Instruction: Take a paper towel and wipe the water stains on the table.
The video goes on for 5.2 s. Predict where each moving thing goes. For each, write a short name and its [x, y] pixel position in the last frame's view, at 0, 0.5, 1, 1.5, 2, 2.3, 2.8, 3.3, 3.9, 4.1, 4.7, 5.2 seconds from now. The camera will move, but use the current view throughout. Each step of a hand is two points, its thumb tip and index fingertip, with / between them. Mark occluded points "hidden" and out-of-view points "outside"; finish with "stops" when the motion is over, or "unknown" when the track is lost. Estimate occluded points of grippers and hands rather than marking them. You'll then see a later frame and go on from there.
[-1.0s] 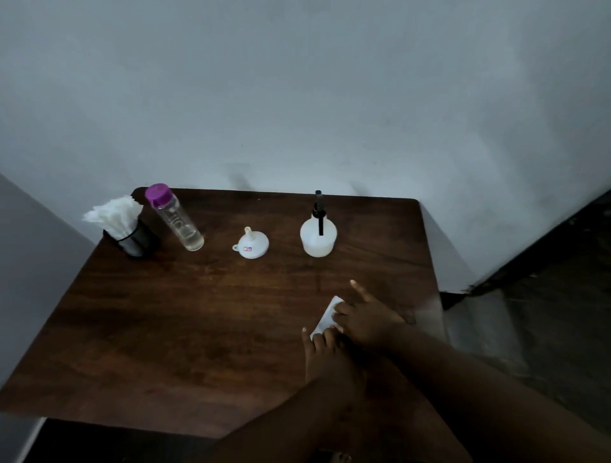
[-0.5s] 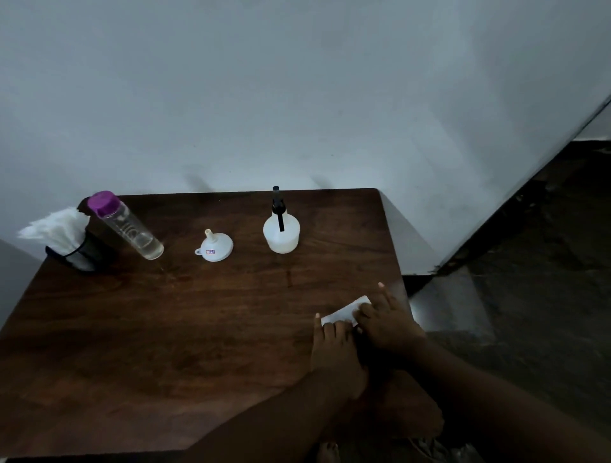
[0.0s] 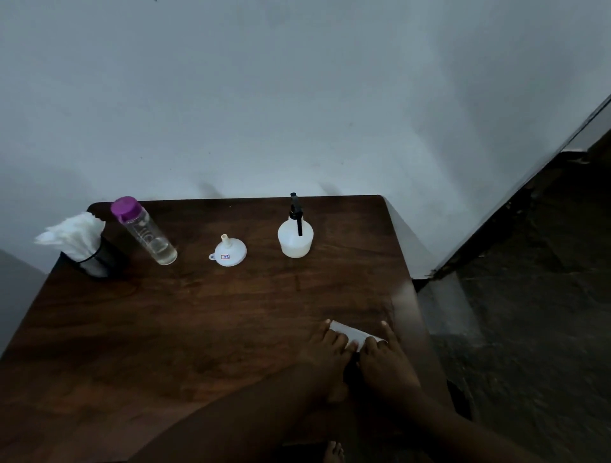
white folded paper towel: [355, 335] [280, 343] [189, 340] [110, 349] [86, 380] [120, 384] [223, 363] [310, 344] [371, 350] [378, 360] [371, 381] [403, 439]
left hand: [348, 387]/[357, 335] [259, 390]/[282, 347] [166, 388]/[194, 344] [93, 399]/[112, 350] [109, 424]/[99, 384] [159, 422]/[139, 384] [277, 428]/[249, 403] [360, 413]/[329, 384] [409, 423]/[382, 399] [408, 431]/[377, 398] [370, 428]/[365, 382] outside/[393, 445]
right hand: [363, 371]/[367, 358] [267, 382]/[270, 362] [163, 386]/[172, 364] [100, 394]/[122, 374] [109, 401]/[108, 376] [142, 394]/[143, 371] [243, 372]/[236, 357] [329, 356]/[324, 343] [389, 364]/[388, 357] [399, 383]/[402, 385] [369, 399]/[361, 393] outside/[403, 447]

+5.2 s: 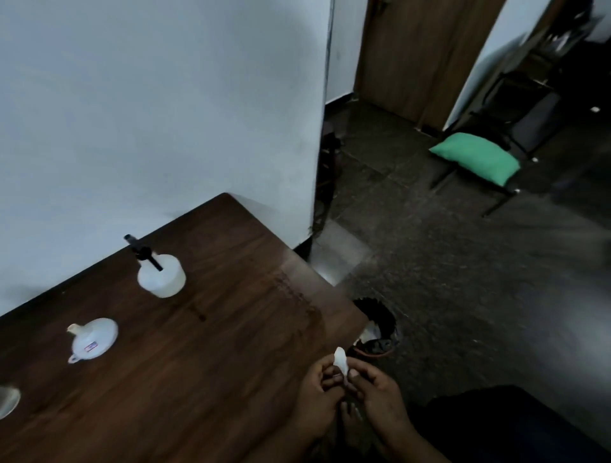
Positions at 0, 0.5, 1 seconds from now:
white folded paper towel: [341, 360] [402, 301] [406, 273]
left hand: [337, 401]/[338, 371] [411, 320]/[400, 302] [409, 286]/[406, 271]
right hand: [349, 378]/[343, 366] [410, 318]/[405, 308] [412, 286]/[407, 279]

